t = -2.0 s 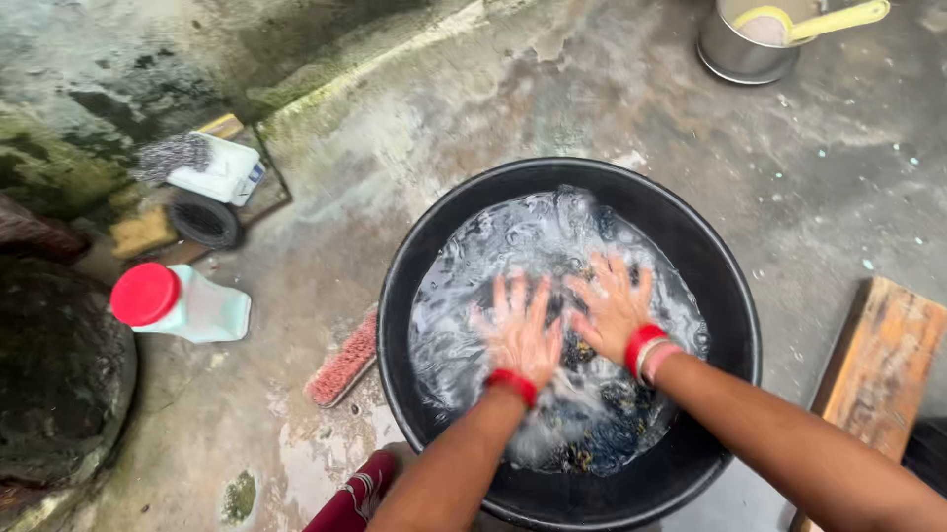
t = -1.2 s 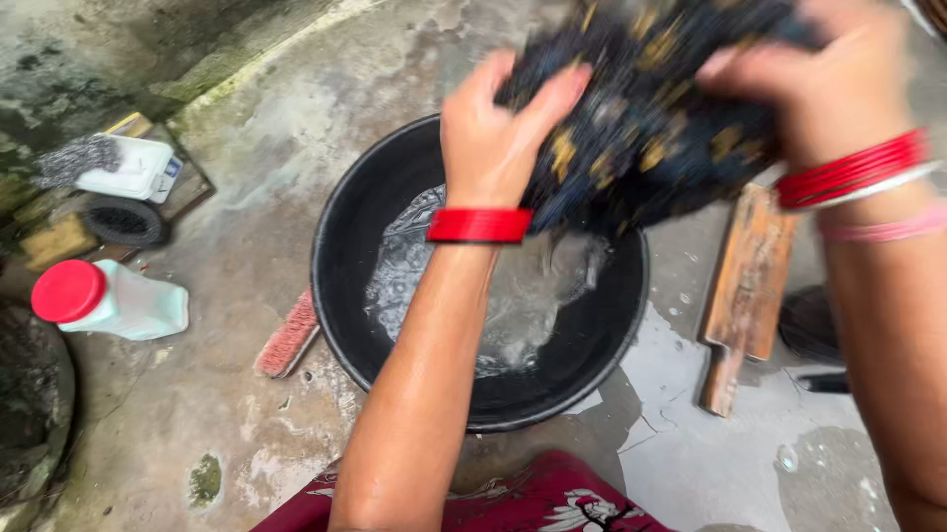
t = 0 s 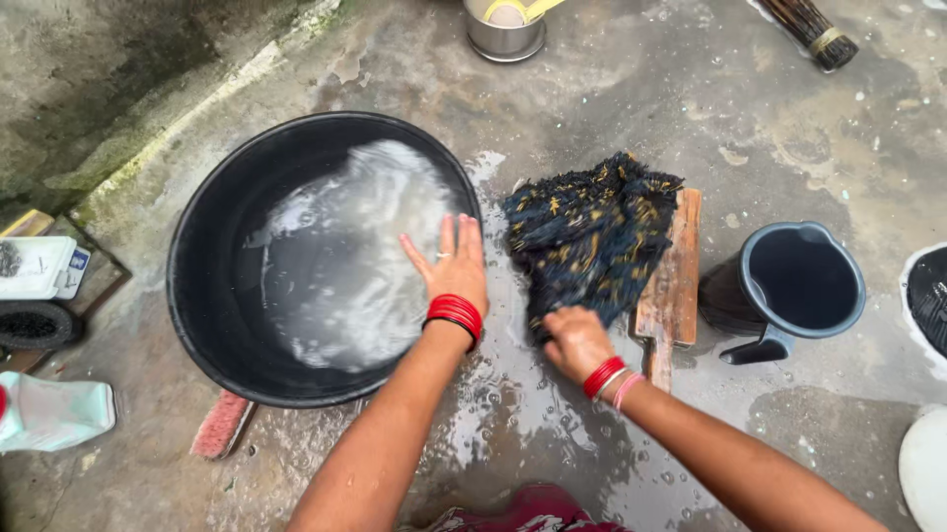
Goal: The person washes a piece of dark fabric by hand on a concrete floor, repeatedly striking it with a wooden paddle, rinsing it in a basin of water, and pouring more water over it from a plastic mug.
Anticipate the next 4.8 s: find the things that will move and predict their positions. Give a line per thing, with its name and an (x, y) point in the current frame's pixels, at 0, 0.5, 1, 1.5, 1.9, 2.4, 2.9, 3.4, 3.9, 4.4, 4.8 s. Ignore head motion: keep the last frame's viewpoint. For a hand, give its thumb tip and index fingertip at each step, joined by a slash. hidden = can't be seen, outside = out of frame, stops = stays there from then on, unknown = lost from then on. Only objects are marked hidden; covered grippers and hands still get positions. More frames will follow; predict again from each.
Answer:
dark fabric with yellow flecks: (592, 244) (554, 261) (583, 128) (529, 274) (537, 247) (525, 230) (536, 273) (568, 262) (569, 267) (564, 300) (564, 300)
wooden washing paddle: (670, 288) (657, 275) (747, 137) (557, 270) (670, 129) (722, 86) (587, 204) (584, 262) (602, 274) (600, 239) (606, 313)
large black plastic basin: (326, 259) (300, 255) stops
left hand: (461, 270)/(467, 215) (535, 307)/(482, 264) (612, 80)/(605, 4) (546, 392)/(502, 313) (514, 271)/(464, 250) (582, 204)/(576, 159) (534, 331)/(458, 290) (552, 280)/(512, 241) (543, 314)/(536, 304) (502, 290)/(506, 268) (538, 357)/(543, 326)
right hand: (549, 345)/(551, 326) (624, 351)/(694, 317) (728, 249)/(720, 229) (579, 341)/(602, 323) (607, 257)/(666, 233) (688, 191)/(714, 161) (609, 308)/(624, 303) (605, 347)/(615, 350) (600, 364)/(632, 312) (593, 329)/(611, 303) (606, 306)/(623, 265)

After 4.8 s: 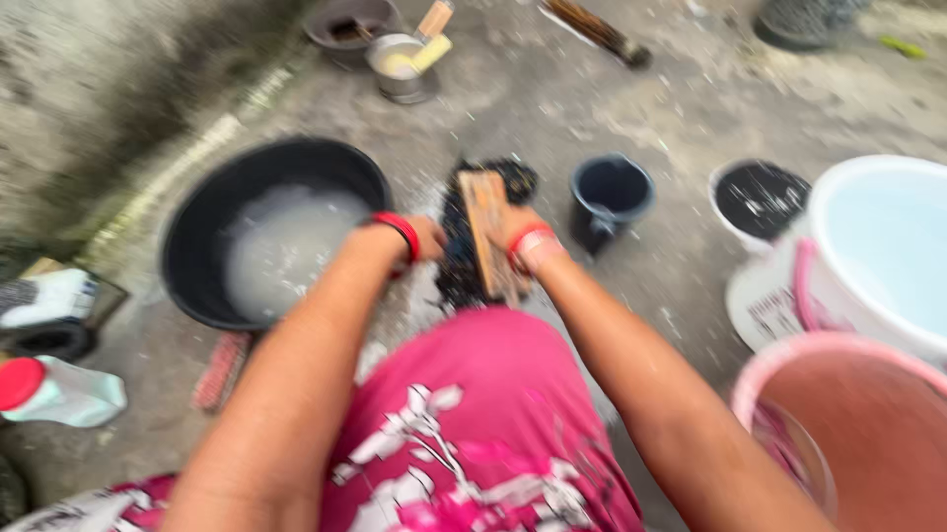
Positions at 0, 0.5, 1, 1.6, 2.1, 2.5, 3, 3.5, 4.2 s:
dark fabric with yellow flecks: (466, 236) (466, 236) (466, 236) (466, 236) (474, 234) (484, 237) (485, 238) (477, 227) (470, 236)
wooden washing paddle: (488, 236) (491, 246) (491, 246) (491, 246) (505, 247) (518, 41) (518, 143) (501, 198) (489, 240)
left hand: (436, 257)/(442, 245) (494, 222)/(508, 203) (414, 209)/(427, 193) (435, 239)/(430, 237) (460, 243)/(461, 233) (465, 244)/(461, 227) (468, 252)/(439, 240) (470, 255)/(443, 243) (456, 251)/(449, 236)
right hand: (484, 228)/(494, 204) (503, 206)/(523, 206) (537, 151)/(559, 140) (497, 239)/(513, 233) (510, 313)/(543, 307) (520, 158)/(531, 166) (513, 215)/(518, 223) (501, 258)/(507, 268) (489, 299)/(514, 296)

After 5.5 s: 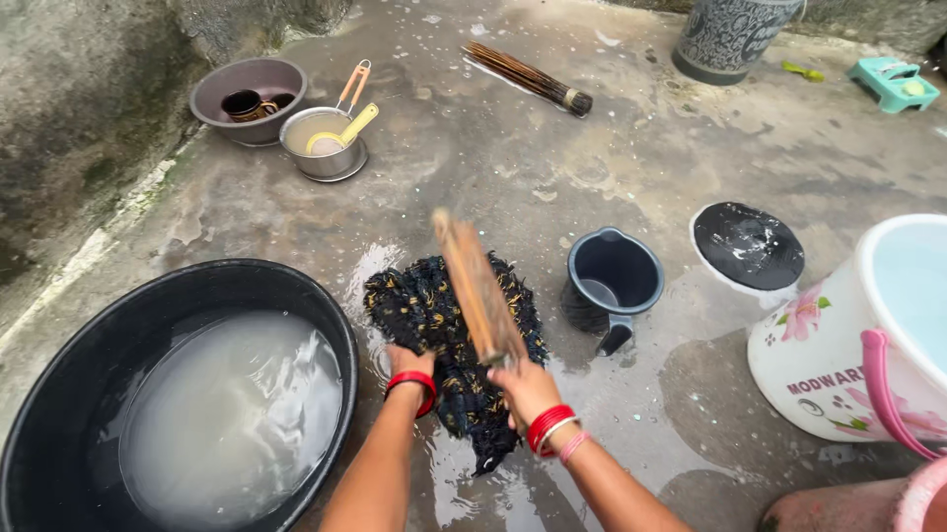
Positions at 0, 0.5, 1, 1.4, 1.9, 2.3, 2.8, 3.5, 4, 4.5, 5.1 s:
dark fabric with yellow flecks: (451, 347) (474, 326) (484, 365) (482, 373) (473, 371) (474, 418) (443, 393) (212, 402) (251, 428) (291, 460) (290, 419)
wooden washing paddle: (479, 296) (638, 154) (561, 177) (495, 311) (505, 339) (537, 312) (516, 351) stops
large black plastic basin: (180, 406) (180, 406) (180, 406) (180, 406) (180, 406) (180, 406) (180, 406) (180, 406) (215, 425) (211, 497) (211, 497)
left hand: (429, 346)/(397, 337) (463, 365)/(461, 335) (478, 428)/(432, 383) (469, 428)/(433, 380) (488, 417)/(464, 362) (452, 506)/(451, 455) (383, 387)/(360, 327) (181, 433)/(167, 384) (285, 506)/(274, 455) (300, 489)/(273, 461) (260, 468)/(199, 456)
right hand: (495, 372)/(503, 378) (594, 223)/(603, 216) (557, 302)/(570, 303) (525, 377)/(537, 385) (532, 410)/(551, 409) (547, 395)/(556, 360) (481, 268)/(478, 255) (270, 354)/(270, 314) (345, 500)/(348, 499) (286, 491)/(310, 448) (278, 495)/(281, 426)

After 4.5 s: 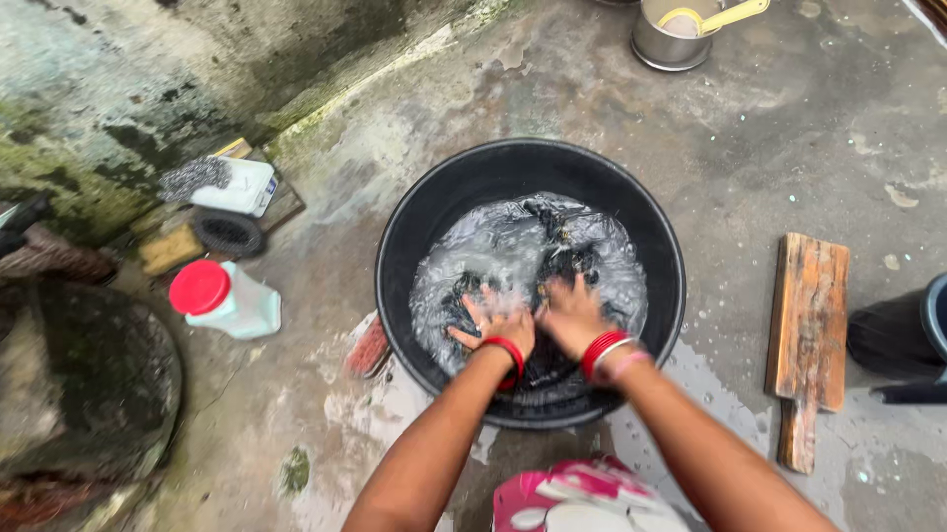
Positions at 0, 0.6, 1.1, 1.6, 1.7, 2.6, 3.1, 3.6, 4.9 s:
dark fabric with yellow flecks: (536, 296) (544, 264) (589, 234) (536, 307) (537, 311) (538, 273) (610, 205) (548, 321) (529, 209)
left hand: (527, 322)/(512, 289) (504, 288)/(467, 251) (498, 206)/(497, 197) (551, 344)/(534, 327) (522, 340)/(493, 299) (522, 330)/(508, 271) (506, 180)/(488, 170) (523, 323)/(526, 305) (428, 209)/(441, 173)
right hand: (534, 316)/(558, 297) (513, 315)/(535, 265) (682, 231)/(711, 197) (607, 280)/(593, 255) (573, 298)/(578, 261) (560, 339)/(545, 314) (735, 120)/(744, 110) (591, 325)/(584, 313) (611, 214)/(610, 167)

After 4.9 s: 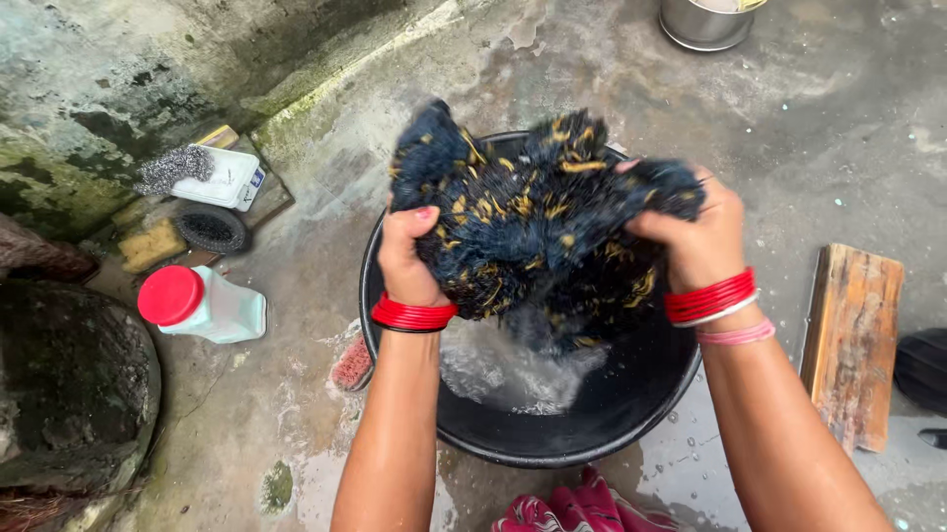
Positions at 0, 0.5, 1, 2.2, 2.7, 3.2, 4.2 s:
dark fabric with yellow flecks: (540, 222) (578, 319) (555, 320) (785, 253) (822, 266) (823, 260) (573, 290)
left hand: (425, 219)/(442, 177) (541, 320)/(537, 301) (549, 310)/(525, 276) (533, 218)/(533, 201) (482, 281)/(482, 265) (644, 298)/(650, 279) (535, 315)/(525, 273)
right hand: (635, 230)/(637, 176) (590, 295)/(606, 263) (556, 293)/(575, 258) (753, 294)/(785, 252) (716, 292)/(749, 263) (854, 258)/(864, 252) (657, 240)/(662, 227)

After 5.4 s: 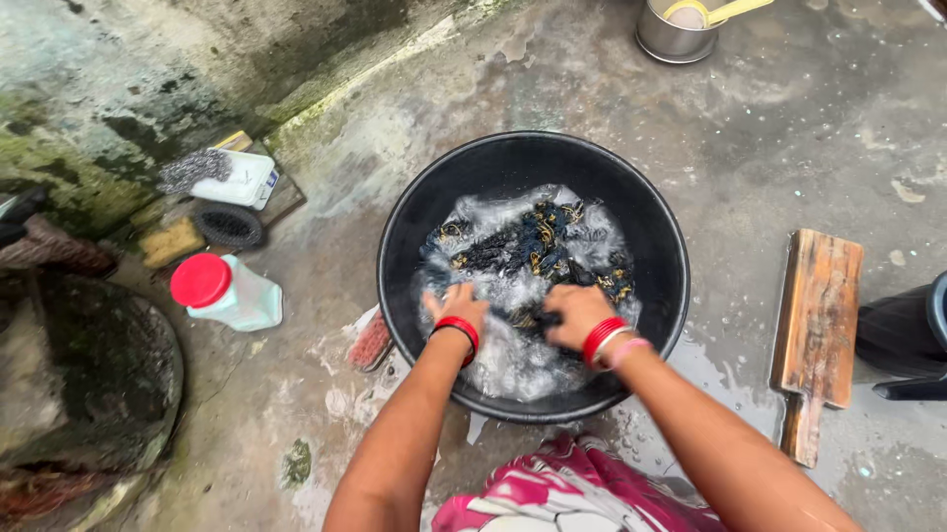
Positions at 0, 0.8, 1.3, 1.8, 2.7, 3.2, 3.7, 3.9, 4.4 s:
dark fabric with yellow flecks: (533, 266) (588, 243) (565, 297) (526, 272) (595, 244) (519, 316) (514, 281) (503, 294) (516, 302)
left hand: (487, 332)/(486, 305) (545, 235)/(549, 212) (536, 310)/(528, 272) (519, 297)/(517, 273) (495, 194)/(487, 195) (504, 353)/(505, 345) (529, 279)/(517, 234) (510, 286)/(508, 248) (495, 366)/(496, 349)
right hand: (553, 337)/(554, 305) (636, 251)/(667, 240) (555, 327)/(556, 261) (544, 334)/(555, 262) (654, 181)/(669, 148) (591, 304)/(597, 286) (537, 290)/(564, 245) (539, 292)/(560, 294) (570, 346)/(578, 317)

